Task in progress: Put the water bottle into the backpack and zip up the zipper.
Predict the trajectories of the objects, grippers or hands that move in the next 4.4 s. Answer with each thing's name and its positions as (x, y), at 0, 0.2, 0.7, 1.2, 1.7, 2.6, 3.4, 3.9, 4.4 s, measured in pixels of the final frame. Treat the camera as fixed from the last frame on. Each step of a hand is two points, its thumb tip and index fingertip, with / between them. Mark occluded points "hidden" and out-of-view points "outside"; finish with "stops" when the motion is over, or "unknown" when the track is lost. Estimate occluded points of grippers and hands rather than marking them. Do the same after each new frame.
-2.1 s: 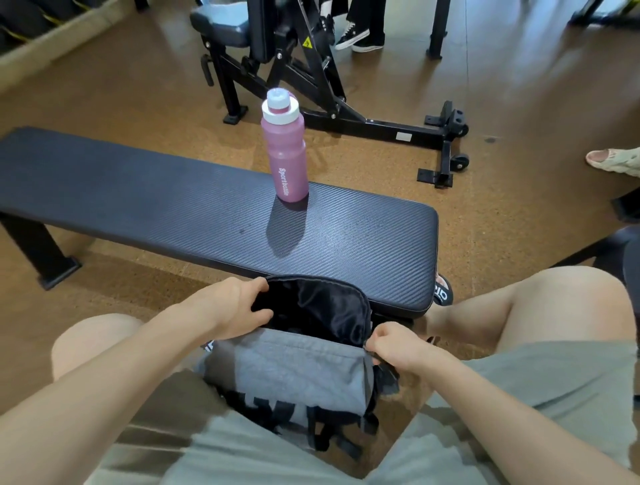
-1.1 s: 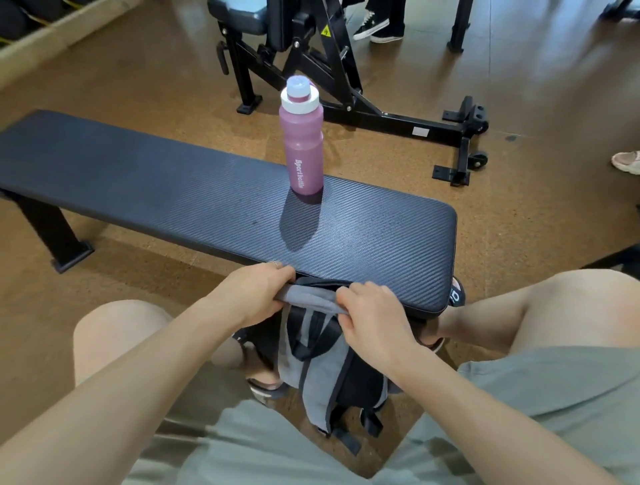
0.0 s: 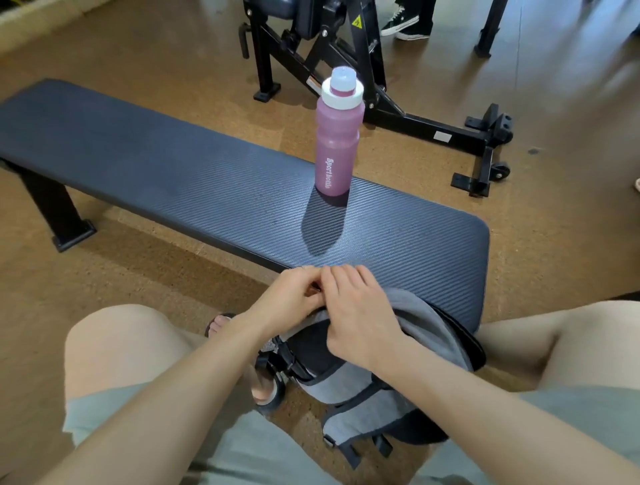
pink water bottle: (338, 135) (338, 135) (338, 135) (324, 138) (251, 233) (313, 302) (349, 325) (330, 321) (332, 325)
gray and black backpack: (375, 375) (375, 364) (366, 364) (366, 364) (366, 364) (399, 393) (407, 409) stops
left hand: (327, 296)/(330, 291) (319, 292)/(323, 284) (330, 220)/(315, 172) (314, 211)/(290, 160) (247, 299)/(233, 300) (301, 355)/(316, 355) (290, 334)/(283, 310) (292, 326)/(287, 333) (292, 322)/(291, 326)
right hand: (336, 320)/(328, 288) (336, 306)/(329, 260) (339, 200)/(367, 164) (302, 141)/(329, 119) (234, 259)/(262, 210) (305, 319)/(334, 277) (340, 340)/(372, 300) (321, 340)/(350, 299) (327, 354)/(347, 308)

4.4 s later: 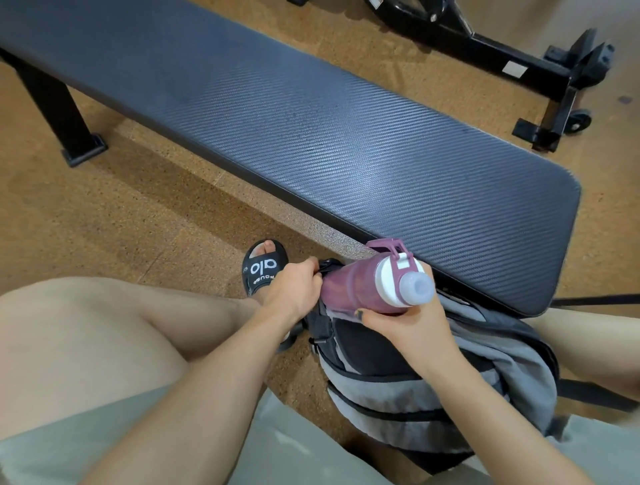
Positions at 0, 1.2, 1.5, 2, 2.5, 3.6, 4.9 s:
pink water bottle: (372, 284) (333, 298) (338, 296) (341, 287) (330, 281) (298, 324) (298, 324)
gray and black backpack: (425, 375) (404, 377) (409, 377) (417, 377) (412, 370) (405, 380) (386, 373)
left hand: (316, 272)/(315, 275) (302, 278)/(300, 280) (307, 276)/(305, 272) (309, 286)/(309, 292) (304, 286)/(307, 292) (425, 325)/(432, 295) (387, 317)/(398, 306)
right hand: (359, 315)/(391, 266) (334, 319)/(337, 285) (342, 310)/(345, 278) (352, 320)/(337, 289) (337, 297)/(335, 280) (457, 351)/(452, 334) (457, 393)/(449, 351)

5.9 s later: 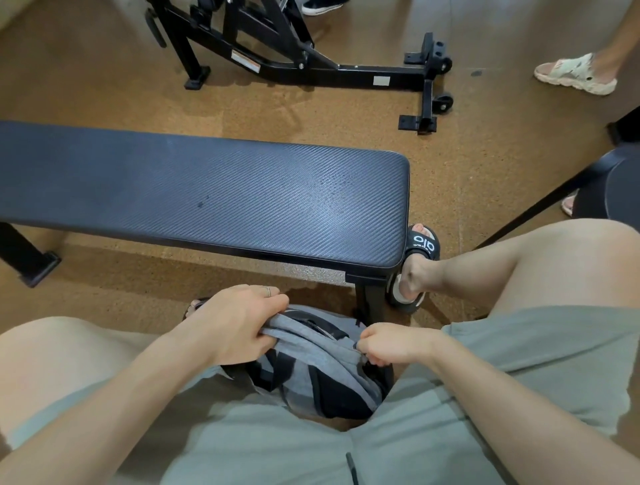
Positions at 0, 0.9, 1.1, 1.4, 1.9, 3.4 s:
gray and black backpack: (310, 365) (304, 377) (301, 377) (292, 359) (295, 371) (294, 362)
left hand: (269, 336)/(271, 323) (344, 317)/(336, 319) (333, 303)/(314, 321) (248, 273)/(239, 289) (238, 278)/(240, 295) (251, 265)/(247, 284)
right hand: (363, 347)/(372, 359) (331, 293)/(331, 309) (339, 344)/(335, 331) (364, 330)/(375, 327) (279, 309)/(277, 314) (279, 310)/(278, 307)

